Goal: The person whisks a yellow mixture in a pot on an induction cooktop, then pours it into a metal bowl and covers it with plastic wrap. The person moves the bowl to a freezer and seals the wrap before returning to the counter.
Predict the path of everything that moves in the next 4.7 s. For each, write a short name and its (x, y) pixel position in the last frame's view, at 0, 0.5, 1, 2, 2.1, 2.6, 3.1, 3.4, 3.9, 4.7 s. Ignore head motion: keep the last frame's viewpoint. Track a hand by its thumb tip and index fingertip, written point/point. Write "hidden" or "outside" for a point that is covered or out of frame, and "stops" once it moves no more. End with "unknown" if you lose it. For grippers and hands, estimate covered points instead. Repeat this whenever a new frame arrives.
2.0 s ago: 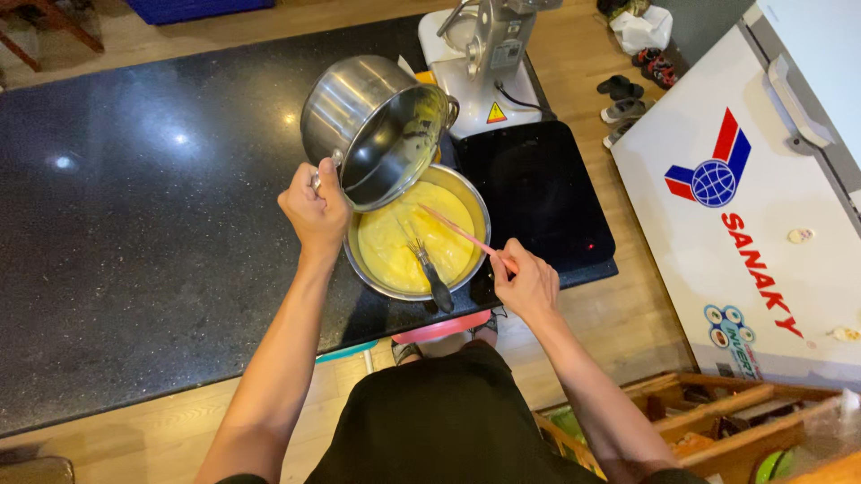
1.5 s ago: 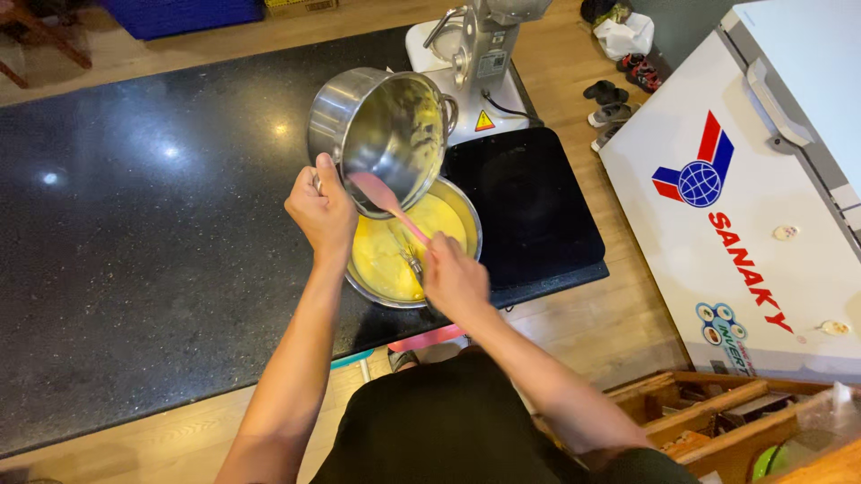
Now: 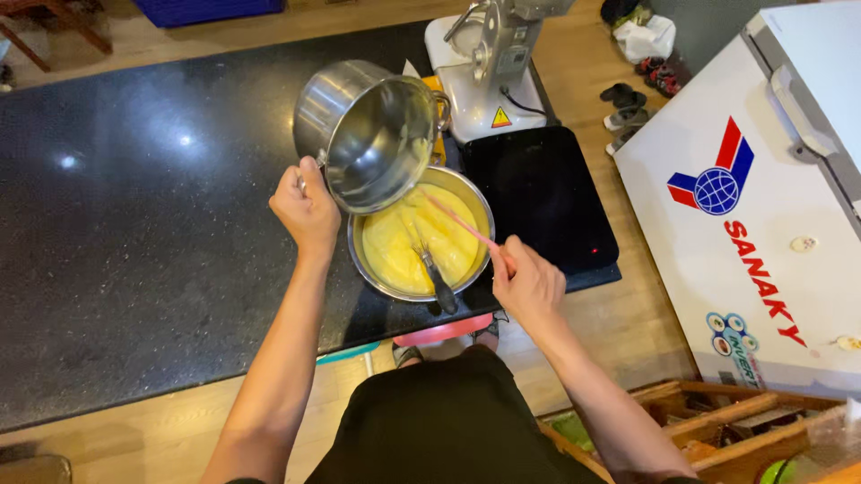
steel two-handled pot: (367, 136) (393, 140) (386, 137) (355, 139) (362, 143) (363, 140) (385, 127) (377, 127) (370, 99) (353, 121)
pink silicone spatula: (463, 223) (443, 95) (364, 163) (384, 162) (370, 161) (366, 75) (403, 103) (414, 87) (427, 125) (445, 218)
left hand: (308, 153)/(314, 189) (322, 147)/(331, 186) (291, 177)/(319, 193) (270, 164)/(287, 174) (275, 159)/(293, 174) (276, 111)/(293, 147) (321, 85)/(322, 137) (328, 91)/(322, 136) (330, 104)/(317, 153) (305, 130)/(299, 173)
right hand: (494, 243)/(509, 256) (478, 127)/(473, 113) (397, 205)/(412, 215) (431, 180)/(440, 181) (416, 174)/(407, 167) (412, 81)/(398, 69) (445, 115)/(447, 112) (429, 92)/(440, 86) (463, 159)/(472, 157) (474, 250)/(493, 259)

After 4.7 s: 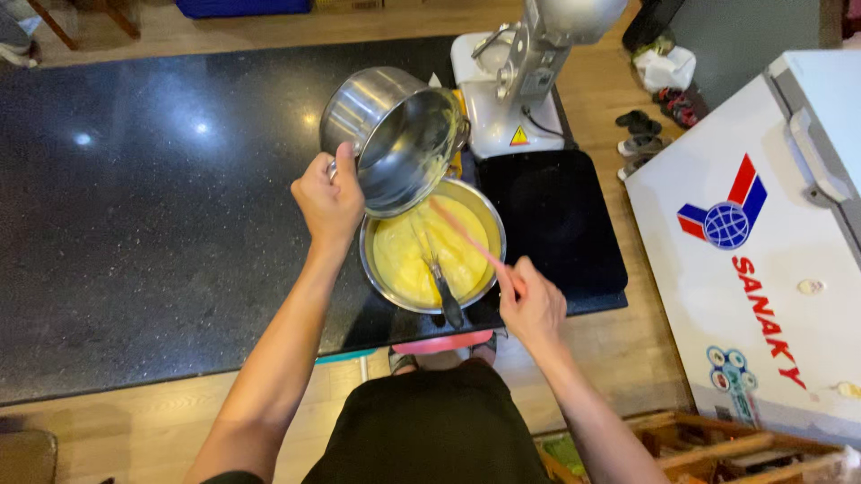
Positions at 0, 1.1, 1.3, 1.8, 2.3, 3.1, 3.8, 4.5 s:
steel two-handled pot: (393, 140) (401, 136) (391, 140) (387, 145) (394, 155) (388, 157) (387, 163) (397, 159)
pink silicone spatula: (471, 239) (423, 235) (420, 214) (472, 246) (492, 219) (473, 234) (488, 248) (444, 263)
left hand: (346, 146)/(336, 187) (362, 156)/(353, 197) (346, 154)/(340, 195) (333, 151)/(330, 195) (346, 155)/(341, 194) (332, 157)/(329, 201) (299, 154)/(315, 191) (312, 165)/(334, 188)
right hand: (498, 272)/(516, 284) (450, 252)/(455, 257) (469, 247)/(483, 257) (499, 277)/(516, 285) (519, 251)/(527, 250) (491, 272)/(500, 270) (508, 280)/(524, 283) (474, 296)/(489, 293)

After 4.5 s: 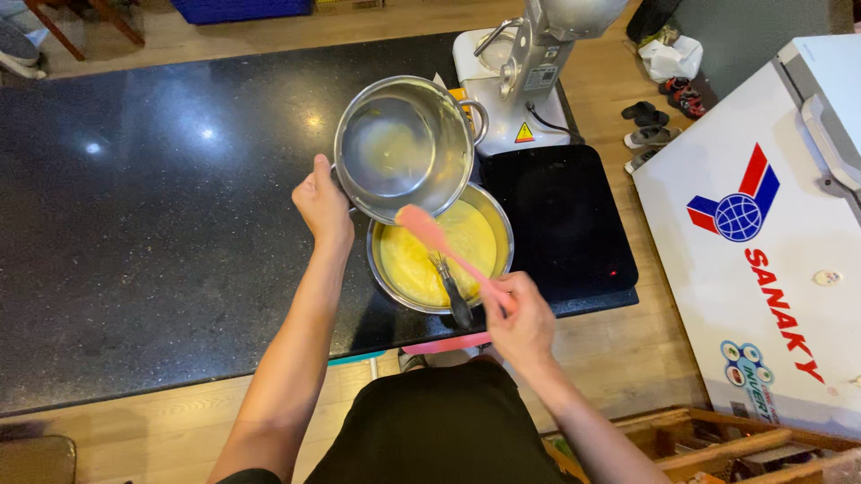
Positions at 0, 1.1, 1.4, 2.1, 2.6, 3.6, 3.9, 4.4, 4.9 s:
steel two-handled pot: (404, 149) (380, 137) (388, 133) (375, 138) (386, 165) (394, 131) (380, 132) (386, 136) (396, 142)
pink silicone spatula: (452, 254) (460, 162) (402, 218) (424, 185) (403, 120) (406, 180) (415, 207) (460, 124) (469, 143)
left hand: (318, 157)/(340, 179) (303, 161)/(325, 191) (306, 165)/(330, 188) (297, 172)/(313, 175) (315, 132)/(323, 170) (326, 117)/(335, 163) (317, 105)/(331, 150) (350, 113)/(348, 151) (371, 125)/(365, 157)
right hand: (482, 287)/(498, 284) (503, 188)/(504, 177) (437, 240)/(439, 235) (460, 217)/(460, 210) (444, 140)/(445, 136) (448, 227)/(448, 221) (453, 236)/(462, 239) (506, 154)/(517, 151) (505, 177)/(513, 172)

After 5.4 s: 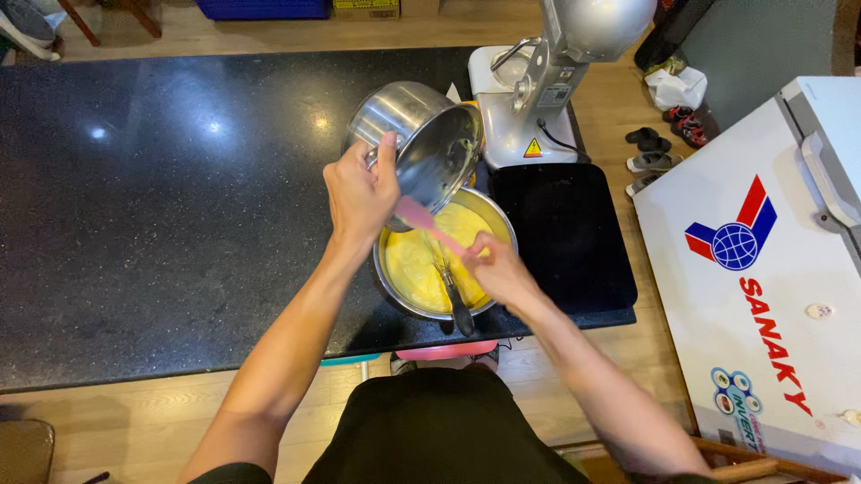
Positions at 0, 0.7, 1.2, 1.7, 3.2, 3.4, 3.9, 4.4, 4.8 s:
steel two-handled pot: (416, 151) (383, 141) (331, 170) (290, 228) (308, 233) stops
pink silicone spatula: (437, 233) (481, 253) (482, 273) (443, 230) (297, 264) stops
wire whisk with black handle: (447, 277) (447, 277) (447, 277) (447, 277) (474, 277) (477, 278) (473, 280) stops
left hand: (389, 137)/(384, 164) (342, 124)/(338, 170) (249, 162)/(272, 195) (221, 255)/(240, 260) (317, 330)/(329, 346) (334, 322)/(345, 339) (310, 306)/(320, 320) (261, 307)/(275, 316) (258, 291)/(263, 291)
right hand: (464, 255)/(471, 253) (507, 281)/(521, 287) (517, 287)/(532, 291) (471, 260)/(474, 253) (490, 303)/(489, 286) (489, 311)/(490, 291) (483, 308)/(487, 290) stops

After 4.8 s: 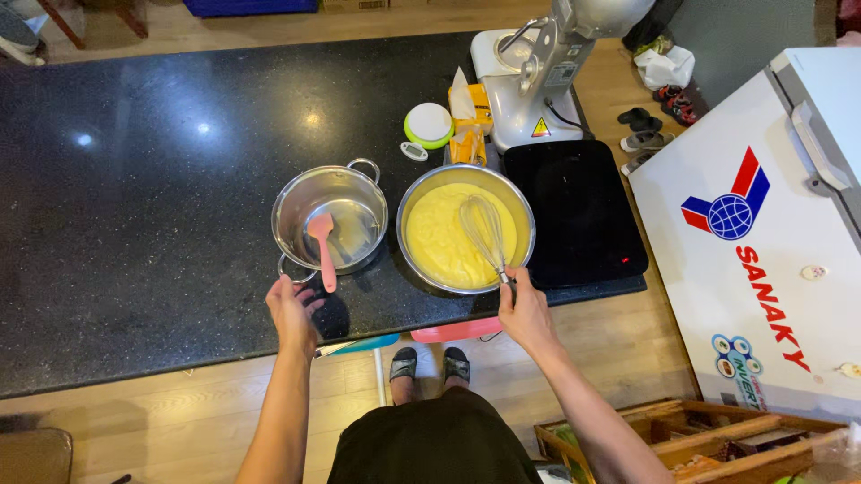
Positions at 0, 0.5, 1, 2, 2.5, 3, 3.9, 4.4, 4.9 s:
wire whisk with black handle: (496, 259) (495, 256) (491, 262) (359, 251) (333, 244) stops
white paper tissue: (461, 95) (461, 95) (461, 95) (461, 95) (461, 95) (470, 28) (483, 165) (527, 201) (534, 250)
left hand: (284, 277)/(287, 277) (295, 279)/(273, 263) (299, 279)/(278, 262) (296, 272)/(279, 257) (283, 295)/(283, 294) (358, 292)/(360, 291) (387, 231)/(405, 255) (389, 229)/(407, 253) (388, 222)/(405, 248)
right hand: (503, 284)/(510, 267) (500, 286)/(506, 271) (497, 289)/(501, 270) (349, 266)/(361, 246) (475, 136)/(483, 128) (475, 40)/(481, 33) (479, 167)/(486, 168) (523, 198)/(535, 207) (532, 246)/(543, 261)

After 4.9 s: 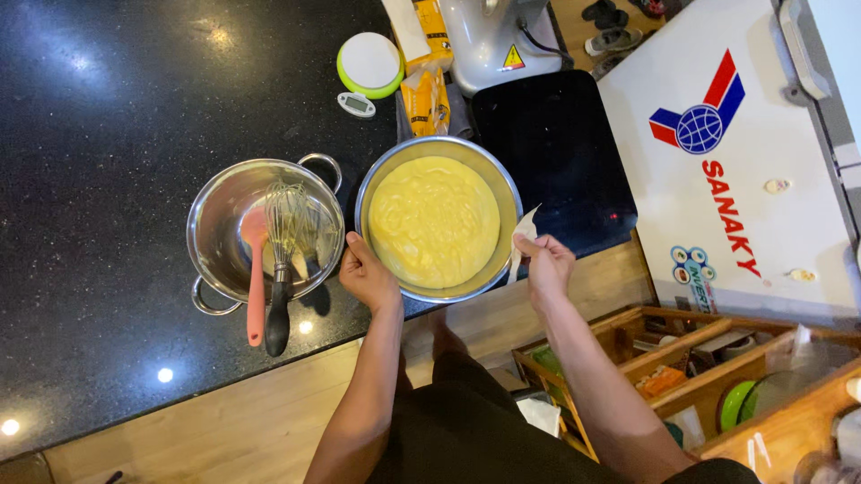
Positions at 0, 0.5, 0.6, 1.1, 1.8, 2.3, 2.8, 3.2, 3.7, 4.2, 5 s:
white paper tissue: (522, 239) (440, 310) (423, 318) (561, 146) (577, 75) (550, 86) (572, 83) (553, 91) (608, 126) (588, 230) (451, 351)
left hand: (349, 234)/(374, 262) (348, 233)/(376, 253) (352, 243)/(376, 252) (359, 290)/(374, 309) (363, 278)/(380, 284) (365, 271)/(379, 267) (346, 291)/(366, 302) (346, 298)/(366, 312) (338, 301)/(357, 316) (321, 310)/(332, 330) (442, 362)/(447, 344)
right hand: (519, 236)/(534, 253) (450, 295)/(453, 302) (438, 299)/(439, 301) (570, 142)/(583, 124) (575, 87)/(572, 88) (554, 105)/(548, 104) (563, 109)/(560, 100) (563, 104)/(555, 95) (599, 146)/(597, 137) (592, 227)/(591, 223) (441, 352)/(437, 342)

